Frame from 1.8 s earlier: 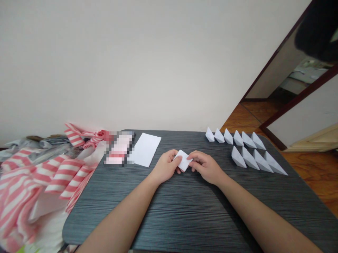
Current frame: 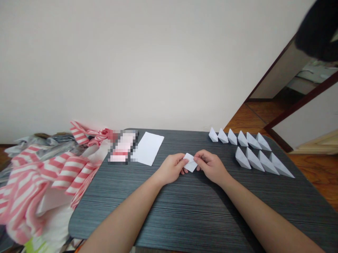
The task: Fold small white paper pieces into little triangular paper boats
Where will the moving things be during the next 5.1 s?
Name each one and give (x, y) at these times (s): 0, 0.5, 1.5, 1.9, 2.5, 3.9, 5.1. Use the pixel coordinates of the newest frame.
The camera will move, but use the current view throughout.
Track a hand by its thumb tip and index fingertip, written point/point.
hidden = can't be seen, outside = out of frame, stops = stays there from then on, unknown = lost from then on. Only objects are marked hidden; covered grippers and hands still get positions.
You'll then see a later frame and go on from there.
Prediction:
right hand: (195, 159)/(195, 161) (195, 159)/(194, 166) (192, 162)/(195, 169) (194, 159)/(197, 168) (197, 157)/(199, 167) (196, 159)/(200, 170) (194, 161)/(190, 157)

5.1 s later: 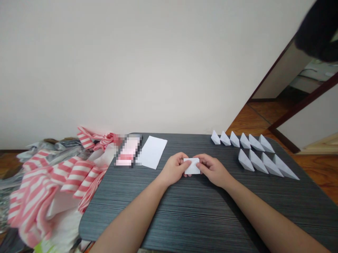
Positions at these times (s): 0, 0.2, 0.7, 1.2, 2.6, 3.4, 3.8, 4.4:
folded white paper boat: (192, 166) (192, 170) (191, 167) (191, 167) (192, 161) (190, 162) (191, 162) (193, 159)
right hand: (197, 164)/(193, 160) (197, 164)/(191, 159) (198, 165)/(195, 164) (196, 171)/(192, 167) (198, 163)/(198, 169) (197, 165)/(199, 173) (198, 164)/(201, 173) (200, 162)/(201, 169)

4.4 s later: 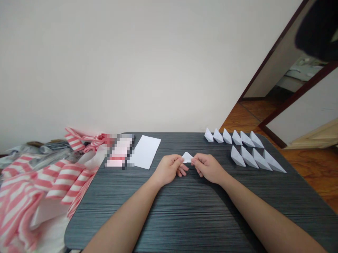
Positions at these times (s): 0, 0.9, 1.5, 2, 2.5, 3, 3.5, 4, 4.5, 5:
folded white paper boat: (187, 157) (185, 166) (187, 162) (187, 164) (188, 164) (188, 163) (187, 161) stops
left hand: (184, 158)/(187, 163) (185, 159)/(185, 164) (185, 159)/(186, 163) (186, 161)/(187, 159) (190, 165)/(194, 161) (193, 171)/(195, 166) (188, 165)/(191, 158) (189, 167)/(187, 160) (186, 163)/(186, 159) (188, 164)/(187, 163)
right hand: (193, 160)/(194, 167) (191, 165)/(193, 172) (192, 163)/(192, 162) (191, 166)/(190, 163) (190, 166)/(190, 164) (190, 167)/(190, 167) (190, 164)/(188, 161) (191, 165)/(187, 158) (194, 161)/(186, 159) (193, 164)/(187, 156)

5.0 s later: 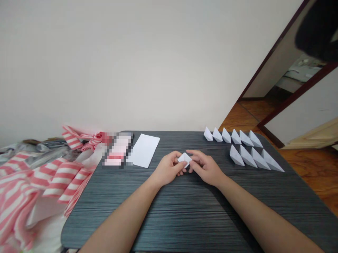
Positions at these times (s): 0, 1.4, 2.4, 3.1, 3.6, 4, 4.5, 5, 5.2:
folded white paper boat: (185, 159) (189, 169) (185, 164) (184, 165) (185, 170) (184, 161) (184, 153) (184, 154) (186, 155)
left hand: (187, 163)/(186, 163) (190, 165)/(189, 174) (186, 160)/(187, 168) (184, 159)/(185, 165) (185, 162)/(186, 168) (178, 152)/(178, 155) (173, 149)/(173, 152) (177, 151)/(175, 154) (179, 153)/(177, 156)
right hand: (192, 163)/(186, 155) (189, 163)/(190, 168) (189, 163)/(191, 172) (188, 165)/(191, 172) (188, 164)/(189, 169) (191, 158)/(192, 161) (198, 152)/(196, 154) (197, 153)/(196, 156) (194, 155)/(193, 156)

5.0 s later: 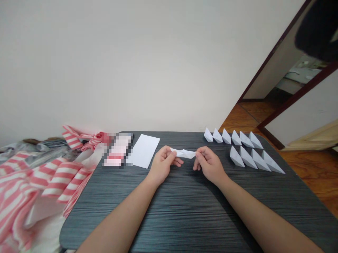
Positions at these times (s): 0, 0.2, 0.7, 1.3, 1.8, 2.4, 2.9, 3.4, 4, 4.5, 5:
folded white paper boat: (184, 154) (186, 156) (186, 157) stops
left hand: (177, 152)/(175, 155) (179, 154)/(178, 156) (181, 156)/(180, 155) (182, 158)/(182, 156) (184, 161)/(185, 162) (185, 162)/(185, 171) (188, 167)/(187, 172) (187, 167)/(185, 172) (186, 166)/(185, 172) stops
right hand: (197, 153)/(196, 156) (195, 155)/(193, 156) (193, 158)/(192, 164) (192, 160)/(191, 165) (191, 161)/(191, 165) (191, 162)/(191, 164) (189, 165)/(189, 169) stops

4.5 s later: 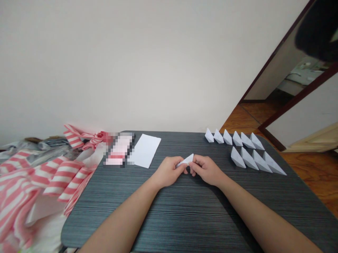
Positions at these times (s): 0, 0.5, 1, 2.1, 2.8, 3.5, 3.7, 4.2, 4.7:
left hand: (187, 164)/(187, 172) (188, 164)/(187, 171) (187, 165)/(186, 172) (187, 165)/(186, 169) (187, 165)/(187, 169) (185, 161)/(186, 167) (185, 162)/(185, 168) (186, 162)/(186, 169) (183, 159)/(184, 160)

